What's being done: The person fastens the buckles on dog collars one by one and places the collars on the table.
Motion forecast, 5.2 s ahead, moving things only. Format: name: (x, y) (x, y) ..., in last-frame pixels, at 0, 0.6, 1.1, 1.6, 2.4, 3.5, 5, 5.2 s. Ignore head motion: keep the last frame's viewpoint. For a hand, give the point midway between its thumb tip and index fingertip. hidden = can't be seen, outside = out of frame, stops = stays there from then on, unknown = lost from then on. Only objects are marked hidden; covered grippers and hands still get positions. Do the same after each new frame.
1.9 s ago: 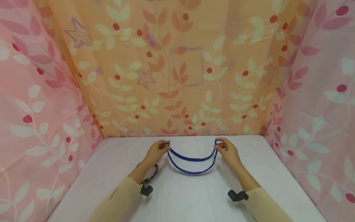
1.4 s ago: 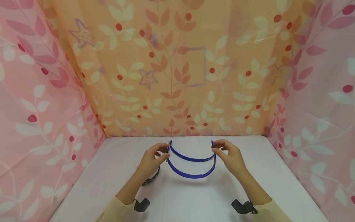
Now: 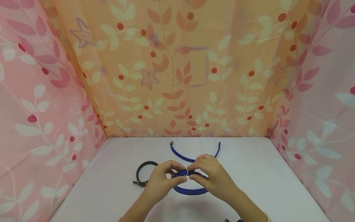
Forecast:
blue dog collar with metal buckle: (190, 191) (188, 188) (185, 186) (186, 184) (187, 183) (191, 190) (188, 196) (187, 198)
left hand: (186, 176) (181, 168) (178, 166) (182, 167) (181, 166) (188, 173) (185, 169) (184, 169)
right hand: (188, 175) (188, 172) (190, 172) (188, 172) (187, 171) (192, 168) (196, 164) (197, 166)

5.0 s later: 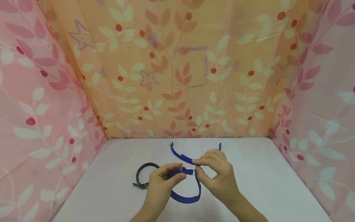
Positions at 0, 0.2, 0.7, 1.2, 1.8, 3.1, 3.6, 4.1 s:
blue dog collar with metal buckle: (186, 199) (186, 201) (186, 201) (187, 196) (188, 188) stops
left hand: (184, 171) (183, 171) (185, 172) (183, 172) (174, 163) (182, 167) (181, 167) (188, 172)
right hand: (195, 166) (196, 168) (196, 172) (188, 172) (190, 170) (192, 168) stops

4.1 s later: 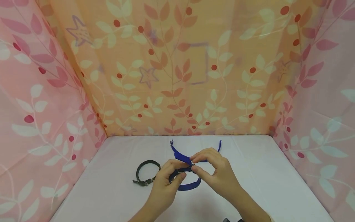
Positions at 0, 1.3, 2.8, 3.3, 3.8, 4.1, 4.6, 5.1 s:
left hand: (187, 171) (184, 170) (185, 172) (176, 163) (172, 160) (174, 161) (178, 168) (178, 165)
right hand: (191, 167) (193, 168) (190, 172) (193, 174) (197, 168) (199, 162) (201, 156) (202, 155)

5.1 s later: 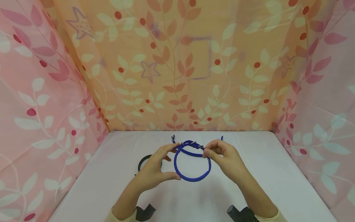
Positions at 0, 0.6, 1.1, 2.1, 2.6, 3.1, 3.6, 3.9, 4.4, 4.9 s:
blue dog collar with metal buckle: (192, 179) (188, 167) (188, 167) (186, 170) (183, 164) (182, 159) (182, 153) stops
left hand: (180, 161) (173, 151) (176, 153) (172, 153) (171, 157) (168, 156) (168, 155) (169, 155) (171, 158) (172, 161)
right hand: (204, 151) (201, 151) (201, 149) (197, 157) (193, 159) (193, 159) (195, 155) (194, 156) (192, 158) (191, 163)

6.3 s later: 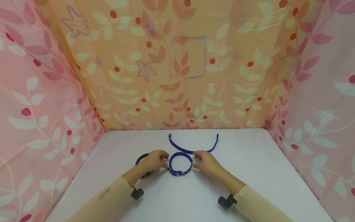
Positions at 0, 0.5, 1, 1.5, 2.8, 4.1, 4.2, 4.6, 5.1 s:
blue dog collar with metal buckle: (192, 152) (192, 152) (192, 152) (192, 152) (193, 152) (194, 167) (195, 171) (198, 183) (196, 183)
left hand: (168, 162) (168, 147) (166, 135) (165, 130) (168, 133) (171, 147) (173, 149) (179, 156) (180, 162)
right hand: (193, 160) (201, 148) (206, 139) (214, 133) (216, 134) (208, 146) (206, 149) (201, 159) (198, 165)

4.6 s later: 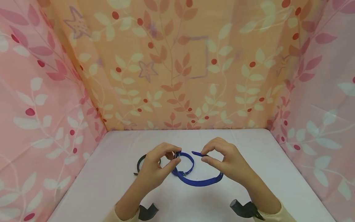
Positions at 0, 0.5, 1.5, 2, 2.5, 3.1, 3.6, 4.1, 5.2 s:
blue dog collar with metal buckle: (199, 183) (197, 183) (192, 176) (193, 175) (193, 181) (196, 182) (194, 176) (193, 184) (194, 184)
left hand: (180, 156) (182, 162) (188, 167) (187, 168) (185, 169) (186, 164) (188, 164) (186, 162) (190, 165)
right hand: (202, 159) (199, 165) (194, 169) (193, 170) (192, 172) (193, 169) (191, 167) (191, 165) (196, 159)

